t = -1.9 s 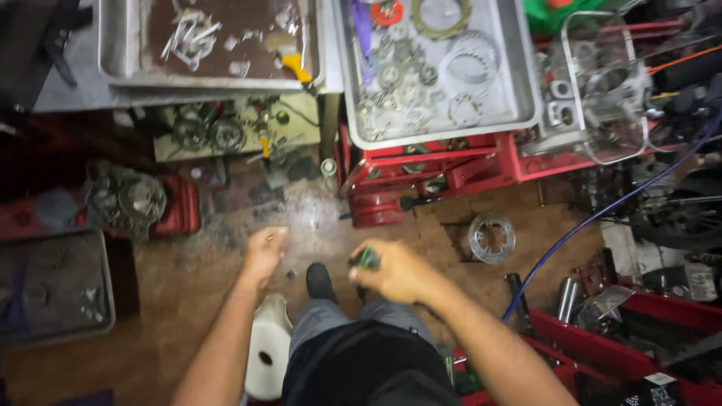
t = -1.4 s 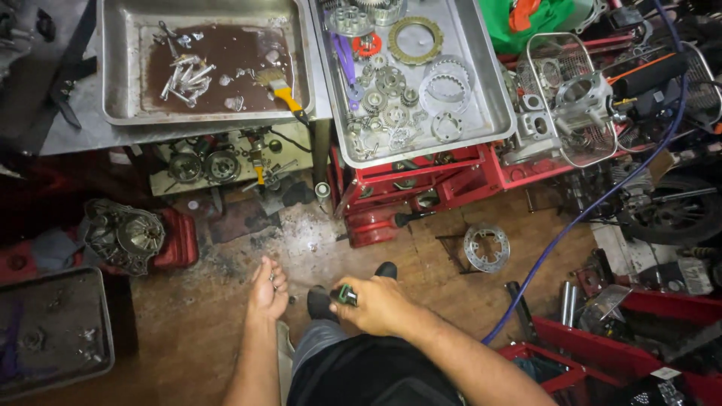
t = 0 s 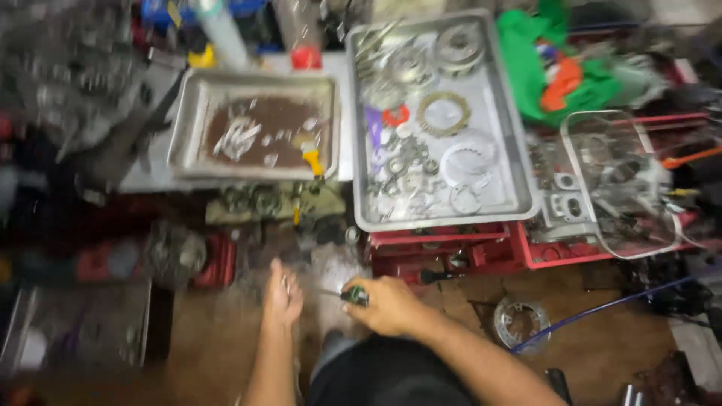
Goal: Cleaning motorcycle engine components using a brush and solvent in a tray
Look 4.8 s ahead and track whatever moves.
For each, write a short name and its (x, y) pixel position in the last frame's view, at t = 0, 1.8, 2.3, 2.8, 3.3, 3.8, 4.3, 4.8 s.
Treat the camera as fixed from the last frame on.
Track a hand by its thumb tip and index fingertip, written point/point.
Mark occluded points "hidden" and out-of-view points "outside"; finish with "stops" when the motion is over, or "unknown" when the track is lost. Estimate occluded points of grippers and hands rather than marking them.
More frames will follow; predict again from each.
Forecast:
green-handled screwdriver: (347, 294) hidden hidden (515, 316) (573, 281) hidden hidden hidden
small metal spring: (287, 288) (349, 58) hidden hidden hidden hidden hidden hidden
left hand: (275, 259)/(285, 276) (353, 34)/(357, 47) (371, 40)/(373, 59) (369, 50)/(371, 49) (234, 208)/(233, 209) (210, 326)/(206, 329) (212, 148)/(204, 141) (221, 146)/(221, 141)

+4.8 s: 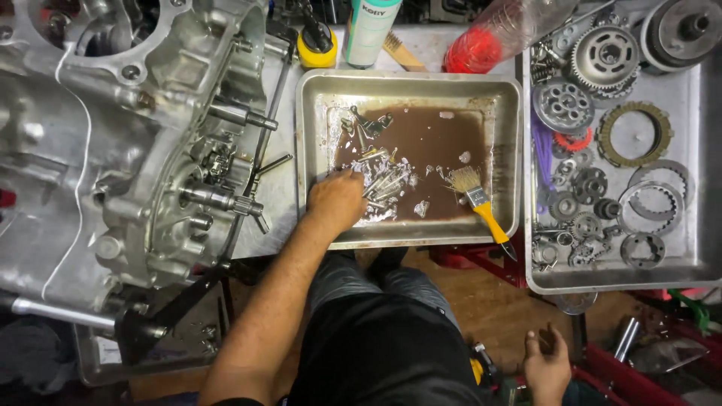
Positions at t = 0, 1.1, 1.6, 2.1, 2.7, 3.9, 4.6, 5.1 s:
yellow-handled brush: (484, 210) (484, 210) (484, 210) (484, 199) (492, 184) (500, 165) stops
metal engine side cover: (238, 259) (238, 259) (238, 259) (238, 259) (238, 259) (238, 259) (240, 249) (249, 328)
left hand: (362, 200)/(356, 188) (342, 252)/(341, 242) (245, 384)/(238, 373) (330, 268)/(330, 271) (362, 195)/(361, 188) (259, 272)/(265, 269) (269, 255)/(274, 254) (277, 355)/(287, 359)
right hand: (533, 334)/(547, 327) (546, 212)/(552, 193) (510, 253)/(520, 229) (503, 243)/(512, 227) (489, 190)/(499, 173) unknown

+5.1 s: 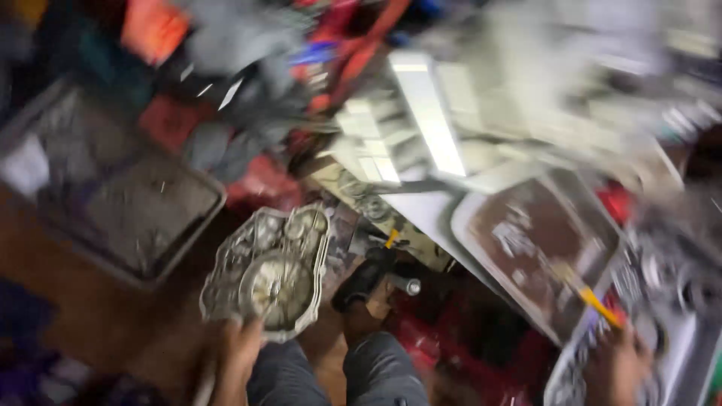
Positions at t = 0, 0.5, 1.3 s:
metal engine side cover: (269, 272) (411, 312) (590, 236)
left hand: (259, 322)/(257, 334) (384, 376)/(360, 360) (572, 235)/(570, 232)
right hand: (627, 326)/(620, 325) (590, 372)/(619, 369) outside

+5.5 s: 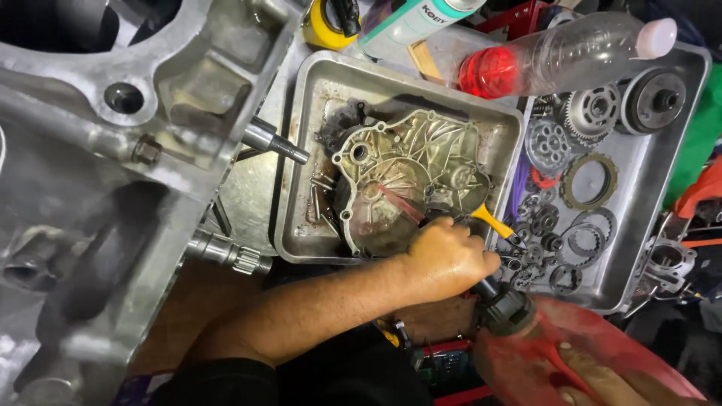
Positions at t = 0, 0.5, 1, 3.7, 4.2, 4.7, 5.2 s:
yellow-handled brush: (490, 220) (490, 220) (490, 220) (490, 220) (498, 222) (406, 197) (406, 213)
metal engine side cover: (408, 178) (408, 178) (408, 178) (433, 197) (423, 198) (415, 184) (420, 192)
red fuel can: (581, 355) (592, 361) (598, 361) hidden hidden hidden hidden
left hand: (487, 253)/(478, 266) (491, 263)/(494, 261) (504, 245)/(511, 242) (359, 238)/(329, 214) (373, 164)/(360, 150) (352, 157)/(345, 156) (360, 162)/(356, 161)

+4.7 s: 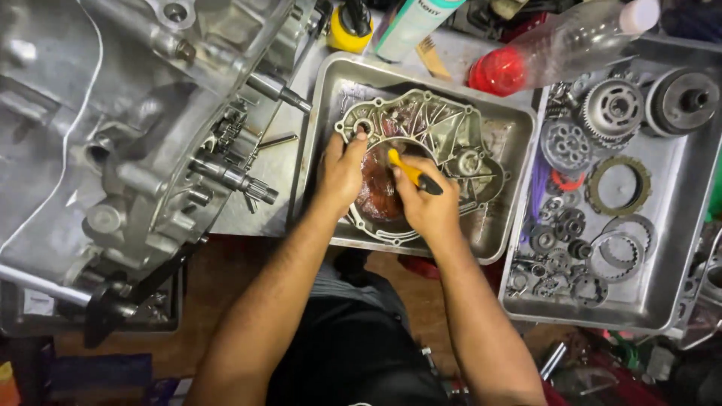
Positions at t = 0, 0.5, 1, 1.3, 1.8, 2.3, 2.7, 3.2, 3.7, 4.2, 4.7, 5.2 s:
yellow-handled brush: (406, 169) (406, 184) (394, 199) (399, 200) (407, 208) (409, 206) (427, 209) (421, 180) (389, 161) (389, 163) (393, 159) (393, 154)
left hand: (358, 135)/(355, 140) (364, 135)/(363, 141) (367, 139)/(362, 141) (363, 142)/(361, 140) (368, 144)/(365, 149) (371, 149)/(368, 158) (369, 147)/(364, 158) (370, 151)/(366, 149) (376, 168)/(368, 150) (377, 172)/(369, 154) stops
right hand: (402, 173)/(403, 165) (401, 191)/(402, 183) (390, 201)/(391, 194) (395, 208)/(395, 199) (405, 220)/(408, 213) (405, 218)/(404, 214) (422, 232)/(423, 226) (413, 188)/(414, 180) (390, 170)/(389, 162) (396, 176)/(399, 169) stops

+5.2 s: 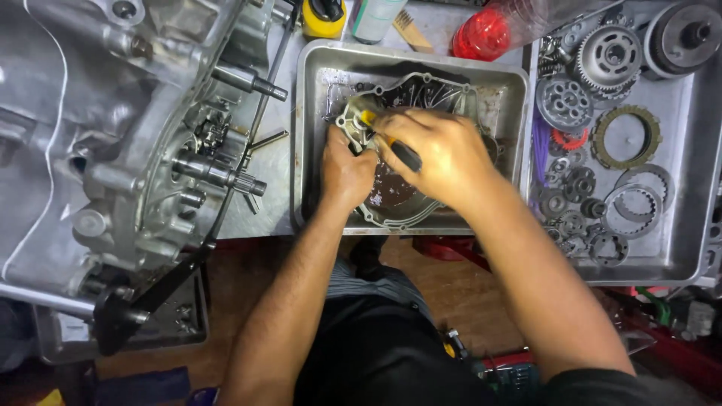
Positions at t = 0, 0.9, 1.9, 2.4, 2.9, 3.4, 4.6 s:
yellow-handled brush: (381, 130) (401, 124) (411, 144) (416, 142) (400, 144) (409, 145) (391, 154)
right hand: (384, 145)/(387, 139) (393, 143)/(392, 134) (399, 144)/(396, 136) (411, 147)/(411, 144) (400, 151)/(400, 147) (396, 146)/(397, 148) (391, 153)/(396, 154)

